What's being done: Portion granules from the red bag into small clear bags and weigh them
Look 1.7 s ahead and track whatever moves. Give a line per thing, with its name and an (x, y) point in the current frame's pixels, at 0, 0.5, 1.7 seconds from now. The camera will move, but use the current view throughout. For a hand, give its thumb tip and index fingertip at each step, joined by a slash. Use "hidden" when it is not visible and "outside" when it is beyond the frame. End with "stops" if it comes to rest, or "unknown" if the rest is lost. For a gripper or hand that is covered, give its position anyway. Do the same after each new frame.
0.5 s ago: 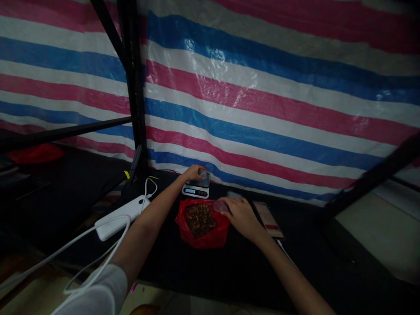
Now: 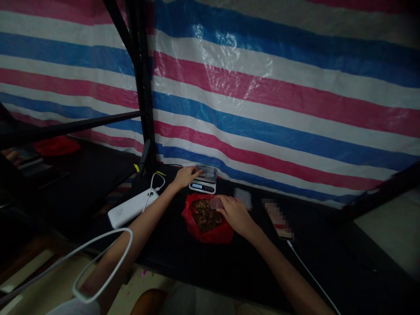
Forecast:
small translucent scoop: (216, 204) hidden (206, 212)
left hand: (201, 172)/(198, 175) (193, 202)/(190, 203) (191, 198)/(195, 199)
right hand: (220, 209)/(216, 200) (210, 205)/(206, 202) (203, 214)/(200, 206)

